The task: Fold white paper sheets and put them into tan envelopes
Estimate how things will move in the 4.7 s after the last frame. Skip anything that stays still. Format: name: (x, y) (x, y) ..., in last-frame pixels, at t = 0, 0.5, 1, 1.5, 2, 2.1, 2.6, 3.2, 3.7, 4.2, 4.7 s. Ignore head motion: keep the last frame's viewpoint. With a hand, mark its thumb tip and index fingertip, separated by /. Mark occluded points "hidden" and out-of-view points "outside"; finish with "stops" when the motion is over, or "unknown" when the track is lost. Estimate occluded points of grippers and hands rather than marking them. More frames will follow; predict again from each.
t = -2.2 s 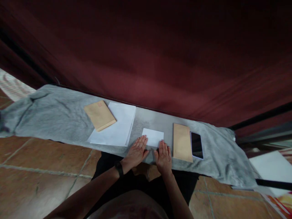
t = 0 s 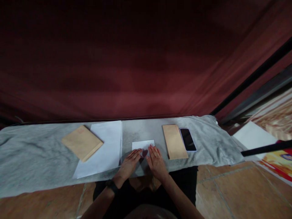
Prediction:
left hand: (134, 160)/(143, 155) (141, 158)/(144, 148) (141, 154)/(140, 144) (138, 154)/(135, 144) (150, 156)/(151, 146) (150, 155)/(151, 145) (144, 152)/(142, 143) (139, 154)/(137, 144) (150, 158)/(152, 148) (155, 152)/(155, 143) (153, 157)/(155, 147)
right hand: (149, 158)/(148, 148) (144, 153)/(143, 146) (146, 152)/(148, 143) (151, 152)/(154, 142) (153, 153)/(153, 143) (153, 153)/(153, 143) (153, 153)/(154, 144) (149, 163)/(151, 151) (152, 163)/(153, 152) (154, 167)/(152, 158) (155, 168)/(153, 158)

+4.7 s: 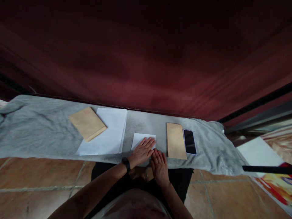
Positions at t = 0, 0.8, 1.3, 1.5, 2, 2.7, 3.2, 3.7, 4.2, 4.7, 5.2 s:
left hand: (152, 151)/(156, 142) (144, 166)/(146, 151) (138, 166)/(137, 149) (138, 164)/(137, 148) (147, 143)/(148, 135) (143, 145)/(141, 134) (145, 147)/(148, 136) (142, 144)/(141, 135) (144, 150)/(147, 141) (152, 149)/(155, 140) (151, 144)/(153, 136)
right hand: (153, 162)/(152, 152) (152, 163)/(152, 153) (152, 163)/(152, 153) (152, 161)/(152, 150) (150, 141)/(147, 135) (159, 140)/(157, 134) (154, 139)/(152, 134) (156, 139)/(155, 134) (150, 150)/(149, 142) (151, 158)/(150, 149) (151, 158)/(150, 148)

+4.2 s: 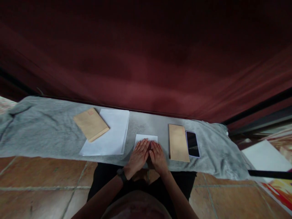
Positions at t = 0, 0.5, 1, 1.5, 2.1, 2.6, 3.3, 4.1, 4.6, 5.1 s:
left hand: (146, 152)/(149, 142) (154, 151)/(157, 142) (153, 145)/(155, 137) (143, 148)/(141, 138) (135, 150)/(143, 146) (141, 139)/(140, 140) (137, 146)/(141, 138) (147, 150)/(145, 139) (152, 151)/(154, 142) (145, 146)/(144, 137)
right hand: (152, 152)/(151, 143) (153, 160)/(152, 151) (153, 160)/(152, 150) (153, 160)/(155, 150) (156, 156)/(154, 148) (158, 147)/(157, 147) (158, 142)/(158, 138) (155, 152)/(155, 143) stops

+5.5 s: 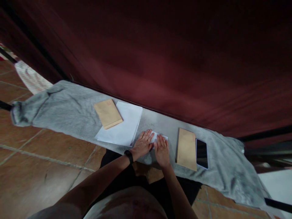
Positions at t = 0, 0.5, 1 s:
right hand: (156, 145)/(158, 137) (157, 146)/(162, 137) (161, 148)/(166, 140)

